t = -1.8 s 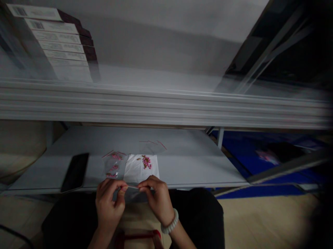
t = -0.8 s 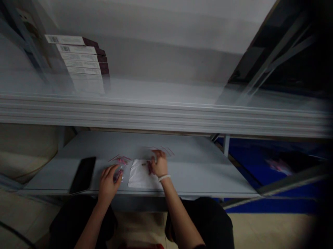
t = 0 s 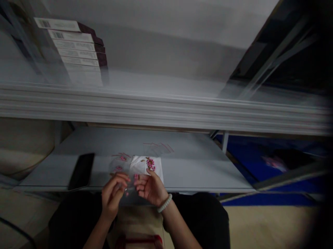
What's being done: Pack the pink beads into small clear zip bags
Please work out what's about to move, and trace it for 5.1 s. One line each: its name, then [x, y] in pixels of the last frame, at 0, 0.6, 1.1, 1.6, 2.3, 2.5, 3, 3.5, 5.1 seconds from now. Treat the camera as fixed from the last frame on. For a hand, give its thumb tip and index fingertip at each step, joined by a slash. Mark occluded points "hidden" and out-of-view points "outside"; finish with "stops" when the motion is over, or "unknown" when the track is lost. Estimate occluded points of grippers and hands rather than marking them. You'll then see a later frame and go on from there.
small clear zip bag: [132, 184] [138, 194] [142, 195] [143, 206] [144, 199] [143, 197] [141, 204] [138, 188] [142, 166]
left hand: [123, 183]/[126, 186] [124, 198]/[126, 197] [145, 201]/[144, 203] [143, 202]/[142, 212] [136, 207]/[135, 213] [139, 212]/[141, 189] [148, 213]/[145, 192] [145, 193]/[142, 178] [145, 172]/[145, 163]
right hand: [146, 170]/[137, 178] [145, 196]/[145, 197] [144, 201]/[145, 201] [142, 208]/[147, 209] [152, 202]/[153, 203] [150, 204]/[149, 204] [151, 204]/[151, 204] [165, 174]/[157, 176] [160, 157]/[154, 156]

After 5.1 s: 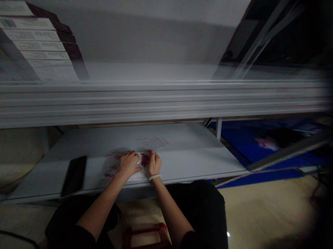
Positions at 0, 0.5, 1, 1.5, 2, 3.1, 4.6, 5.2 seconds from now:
small clear zip bag: [136, 163] [136, 161] [130, 163] [128, 178] [132, 192] [137, 194] [143, 140] [141, 143]
left hand: [140, 168]/[139, 159] [139, 168]/[139, 160] [137, 164]/[131, 152] [134, 178]/[125, 166] [127, 182]/[126, 188] [136, 188]/[137, 195] [114, 170]/[114, 164] [107, 172]/[108, 168]

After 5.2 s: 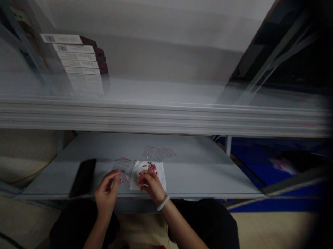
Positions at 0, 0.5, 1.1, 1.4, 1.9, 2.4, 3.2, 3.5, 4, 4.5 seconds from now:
small clear zip bag: [131, 178] [138, 191] [142, 191] [142, 200] [143, 207] [146, 202] [139, 179] [143, 172] [145, 170] [145, 171]
left hand: [118, 178]/[119, 174] [125, 191]/[126, 185] [145, 196]/[144, 195] [144, 198]/[142, 205] [140, 197]/[136, 207] [148, 218]/[143, 182] [144, 183]/[144, 170] [145, 179]/[146, 168] stops
right hand: [142, 172]/[140, 175] [148, 189]/[147, 191] [142, 190]/[145, 194] [143, 195]/[146, 199] [146, 198]/[149, 204] [149, 200]/[150, 201] [165, 166]/[161, 165] [161, 162]/[157, 161] [160, 162]/[155, 160] [159, 162]/[154, 161]

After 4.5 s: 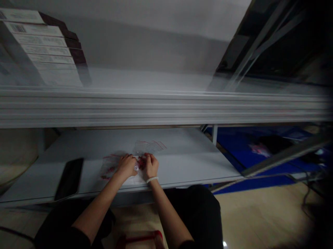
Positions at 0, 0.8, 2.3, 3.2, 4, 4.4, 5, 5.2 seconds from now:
small clear zip bag: [135, 165] [130, 167] [132, 187] [130, 170] [139, 147] stops
small clear zip bag: hidden hidden hidden hidden [114, 164] [119, 173] [127, 190] [129, 191]
left hand: [135, 172]/[136, 164] [134, 169]/[133, 155] [129, 179]/[130, 182] [118, 173]/[120, 169] [110, 175]/[113, 169] [106, 173]/[107, 170] [112, 193]/[115, 187] [116, 190]/[118, 184]
right hand: [148, 155]/[144, 154] [140, 164]/[142, 157] [132, 176]/[132, 179] [138, 161]/[136, 163] [123, 166]/[114, 164] [131, 172]/[128, 174] [138, 187]/[136, 187] [138, 186]/[138, 189]

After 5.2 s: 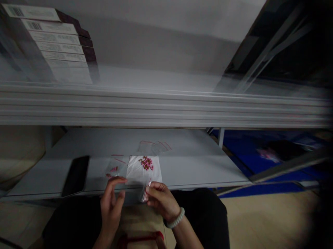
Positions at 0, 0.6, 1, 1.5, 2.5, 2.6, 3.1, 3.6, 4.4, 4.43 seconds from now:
small clear zip bag: [137, 192] [143, 194] [142, 203] [141, 199] [136, 187] [135, 178] [137, 166] [138, 165] stops
left hand: [124, 190]/[125, 184] [144, 200]/[144, 202] [141, 202]/[143, 208] [138, 198]/[135, 206] [143, 193]/[139, 177] [142, 185]/[139, 171] [140, 173]/[139, 163] stops
right hand: [146, 187]/[146, 190] [143, 198]/[147, 200] [143, 201]/[145, 204] [143, 195]/[149, 200] [152, 175]/[151, 179] [159, 165]/[154, 167] [155, 156]/[150, 155] stops

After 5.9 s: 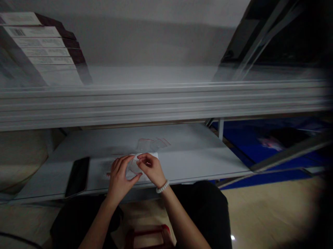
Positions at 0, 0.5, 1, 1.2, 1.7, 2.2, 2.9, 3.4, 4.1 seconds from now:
small clear zip bag: [134, 166] [139, 168] [138, 173] [137, 174] [137, 172] [127, 164] [126, 162] [135, 162] [136, 161]
left hand: [137, 171]/[134, 158] [127, 173]/[132, 161] [144, 177]/[141, 161] [145, 179]/[141, 162] [140, 177]/[138, 163] [123, 158]/[132, 153] [129, 159]/[129, 154] [140, 168]/[139, 160] [139, 168]/[138, 160]
right hand: [139, 162]/[138, 160] [147, 166]/[146, 170] [143, 170]/[141, 167] [145, 170]/[143, 165] [145, 163]/[145, 164] [156, 151]/[153, 153] [143, 168]/[139, 170] [152, 151]/[148, 151] [152, 152]/[147, 151]

